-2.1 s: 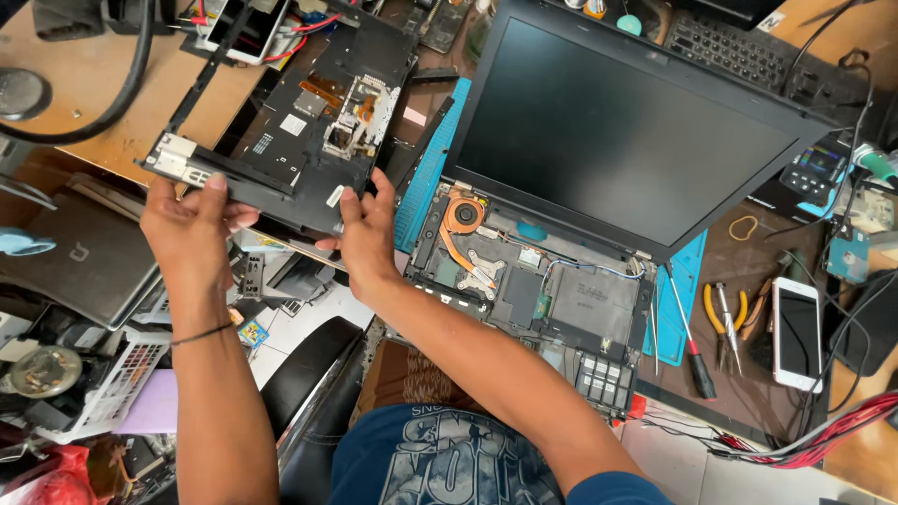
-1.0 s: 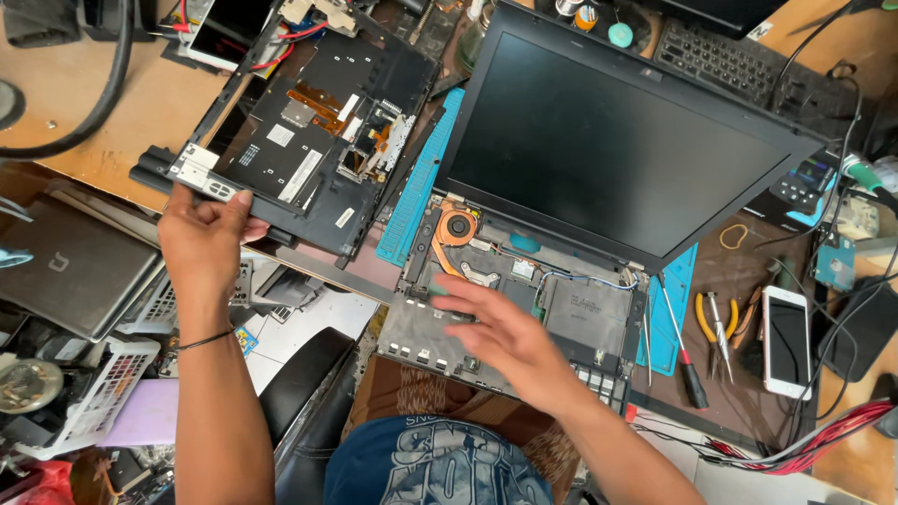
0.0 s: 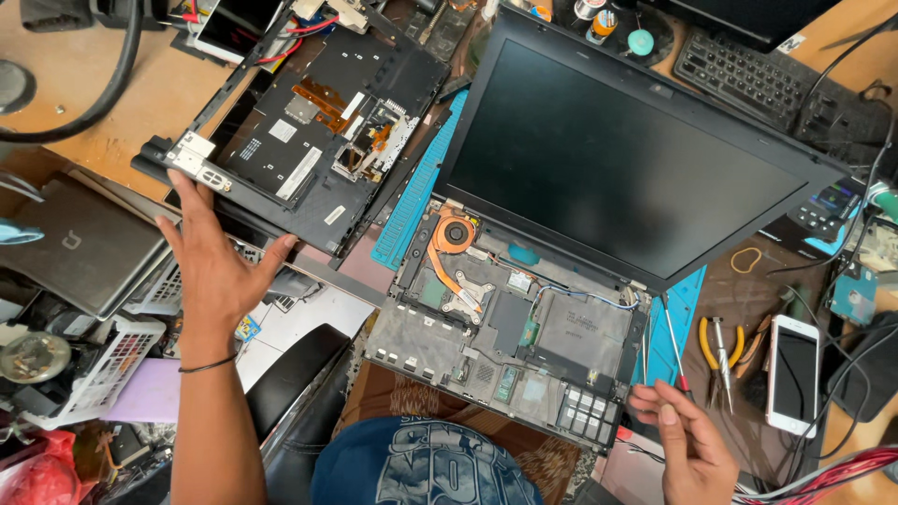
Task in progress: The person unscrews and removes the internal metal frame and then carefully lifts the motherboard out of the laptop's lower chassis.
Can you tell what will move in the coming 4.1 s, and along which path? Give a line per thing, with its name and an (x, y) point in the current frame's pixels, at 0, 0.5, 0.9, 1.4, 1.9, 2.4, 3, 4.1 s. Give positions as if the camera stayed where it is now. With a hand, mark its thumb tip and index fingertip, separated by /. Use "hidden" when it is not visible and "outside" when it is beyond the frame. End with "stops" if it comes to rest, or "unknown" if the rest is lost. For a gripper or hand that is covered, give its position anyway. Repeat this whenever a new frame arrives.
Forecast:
black laptop palmrest frame: (309, 129) (309, 129) (309, 129) (309, 129) (309, 129) (309, 129) (318, 124) (306, 165)
long black laptop battery: (217, 201) (194, 195) (171, 182) (149, 123) (141, 120) stops
white smartphone with black screen: (236, 25) (236, 25) (236, 25) (236, 25) (236, 25) outside outside outside
left hand: (296, 243)/(172, 183) (237, 265)/(197, 202) (231, 256)/(176, 192) (132, 217)/(138, 147) (232, 16)/outside (276, 34)/(215, 10) (296, 20)/(306, 1) (324, 63)/(328, 47)
right hand: (667, 417)/(662, 390) (649, 420)/(645, 393) (642, 427)/(637, 402) (639, 426)/(634, 401) (640, 433)/(635, 401) (637, 419)/(627, 395) (631, 418)/(624, 395) (627, 415)/(621, 393)

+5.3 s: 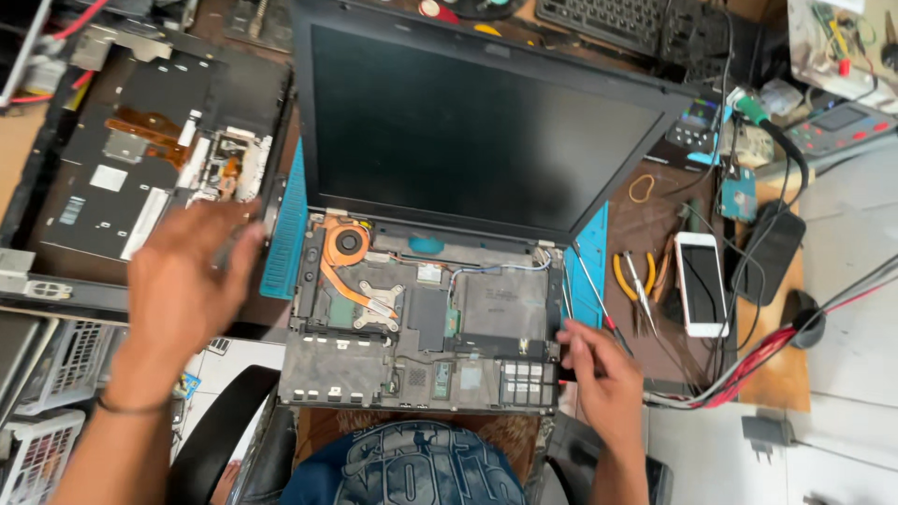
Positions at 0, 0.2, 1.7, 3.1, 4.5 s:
red and black screwdriver: (606, 317) (606, 317) (728, 347) (688, 232) (676, 238)
left hand: (257, 235)/(258, 213) (307, 317)/(309, 287) (420, 311)/(425, 284) (618, 262)/(627, 259) (615, 257)/(629, 262)
right hand: (578, 350)/(566, 332) (566, 338)/(563, 322) (737, 371)/(747, 370) (716, 220)/(774, 184) (685, 224)/(693, 205)

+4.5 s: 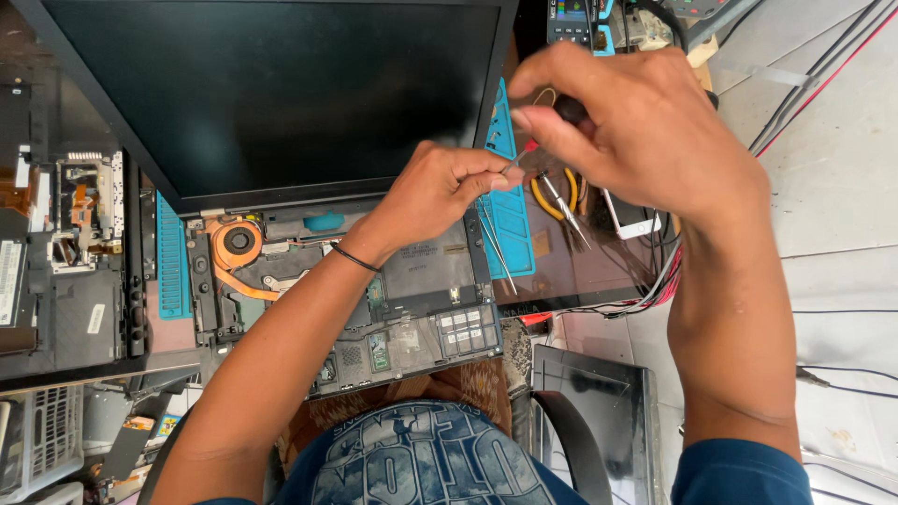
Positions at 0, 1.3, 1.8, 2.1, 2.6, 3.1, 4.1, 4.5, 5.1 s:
red and black screwdriver: (533, 143) (523, 124) (529, 130) (543, 138) (529, 129) (545, 148) (538, 130) (549, 136) (592, 145)
left hand: (499, 182)/(516, 183) (510, 171)/(521, 165) (510, 172)/(521, 164) (525, 195)/(498, 181) (517, 206)/(506, 171) (444, 210)/(461, 187) (502, 196)/(492, 180) (457, 215)/(462, 197) (447, 224)/(451, 218)
right hand: (524, 124)/(529, 100) (555, 93)/(545, 43) (558, 107)/(558, 33) (523, 109)/(558, 62) (522, 119)/(588, 50) (555, 151)/(603, 49) (506, 155)/(523, 157) (518, 160)/(529, 149) (547, 162)/(554, 149)

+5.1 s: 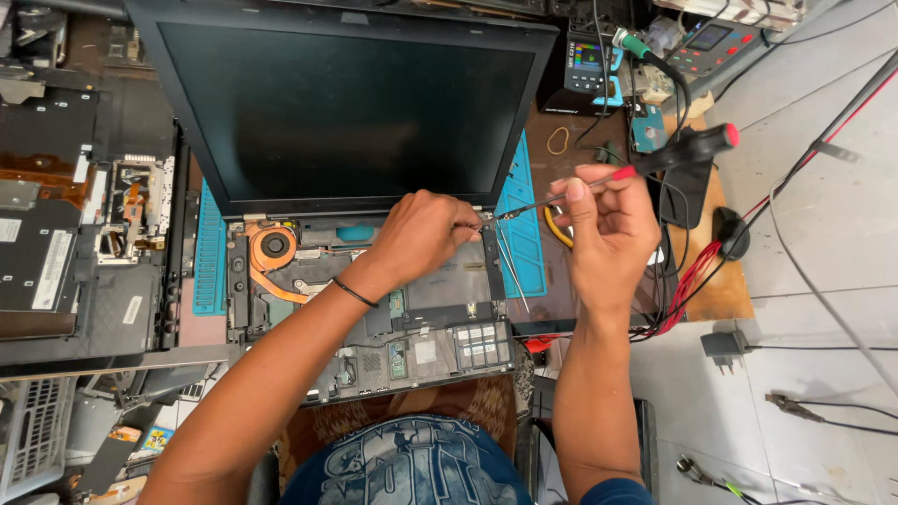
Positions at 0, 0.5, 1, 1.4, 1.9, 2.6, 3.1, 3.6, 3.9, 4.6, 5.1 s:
red and black screwdriver: (617, 175) (565, 165) (374, 168) (244, 180) (207, 191) (58, 195) (113, 197) (55, 159) (96, 155) (74, 195) (41, 161)
left hand: (474, 242)/(477, 237) (456, 225)/(469, 209) (207, 258)/(209, 234) (232, 280)/(223, 250) (194, 255)/(209, 230) (191, 227)/(195, 225) (211, 223)/(183, 239) (189, 224)/(194, 220) (199, 222)/(197, 224) (190, 222)/(182, 209) (188, 216)/(170, 216)
right hand: (577, 188)/(582, 178) (519, 180)/(528, 176) (341, 193)/(342, 189) (229, 209)/(229, 201) (190, 222)/(182, 214) outside/(56, 135) (88, 184)/(93, 140) (81, 186)/(34, 143) (17, 189)/(138, 110) (96, 170)/(45, 182) (47, 190)/outside

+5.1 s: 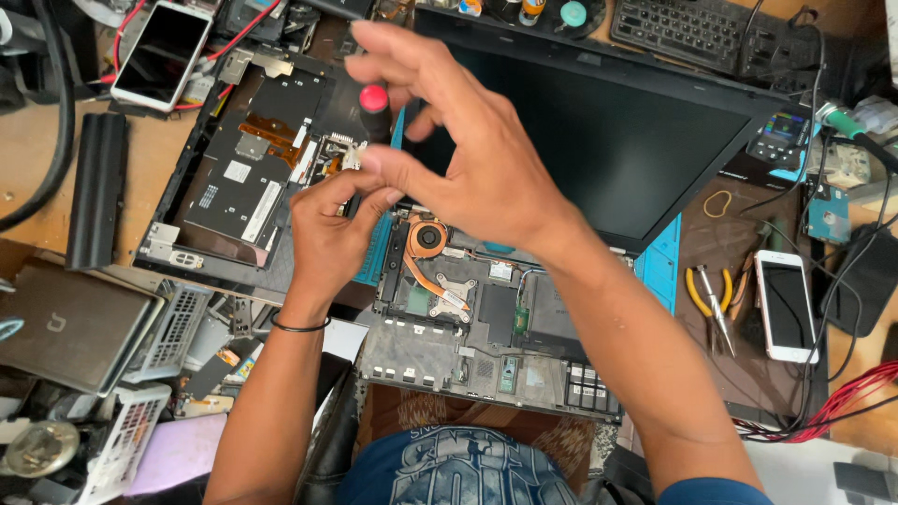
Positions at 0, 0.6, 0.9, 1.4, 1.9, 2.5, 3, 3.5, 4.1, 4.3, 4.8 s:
red and black screwdriver: (379, 140) (412, 154) (419, 162) (460, 155) (558, 157) (606, 207) (727, 331) (822, 431) (789, 443) (788, 442) (764, 425)
left hand: (397, 198)/(385, 195) (399, 255)/(389, 218) (402, 251)/(396, 227) (398, 237)/(394, 226) (421, 226)/(425, 213) (479, 272)/(492, 249) (425, 360)/(429, 314) (470, 419)/(484, 370) (612, 435)/(628, 407) (634, 437)/(647, 411) (646, 426)/(645, 430)
right hand: (371, 162)/(369, 43) (394, 181)/(401, 152) (396, 184)/(404, 171) (434, 177)/(436, 148) (510, 179)/(520, 174) (557, 218)/(571, 218) (726, 336)/(709, 345) (810, 441)/(792, 431) (775, 450)/(773, 431) (772, 446)/(768, 425) (741, 418)/(742, 413)

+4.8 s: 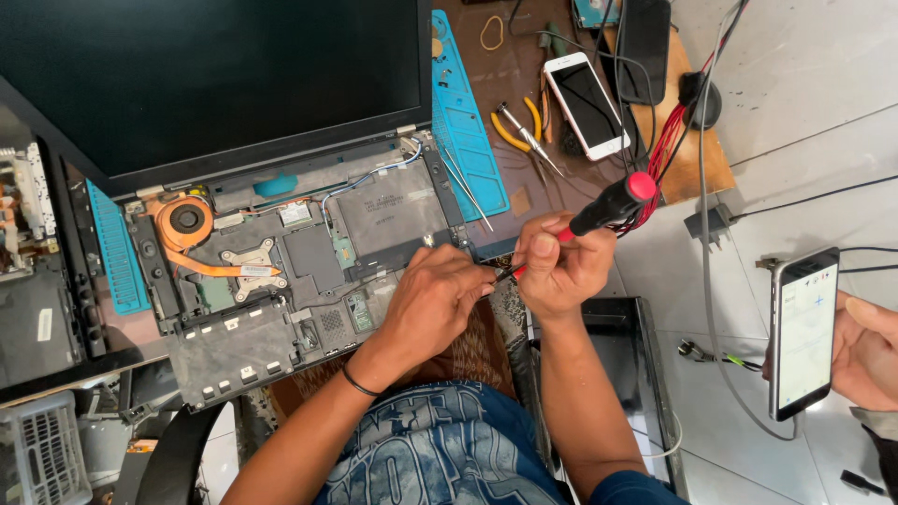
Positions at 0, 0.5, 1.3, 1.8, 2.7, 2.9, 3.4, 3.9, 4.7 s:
red and black screwdriver: (567, 236) (561, 249) (556, 256) (577, 285) (564, 327) (574, 290) (552, 269) (545, 271) (558, 266)
left hand: (493, 292)/(494, 296) (492, 296)/(493, 299) (493, 298)/(496, 299) (491, 301)/(494, 300) (442, 297)/(462, 263) (498, 332)/(495, 267) (514, 293)/(522, 293) (529, 313)/(535, 276) (527, 296)/(534, 289)
right hand: (544, 241)/(549, 235) (539, 255)/(544, 252) (521, 283)/(549, 215) (624, 279)/(617, 261) (607, 347)/(594, 301) (654, 365)/(621, 273) (681, 249)/(603, 218) (575, 281)/(610, 250) (554, 289)/(576, 222)

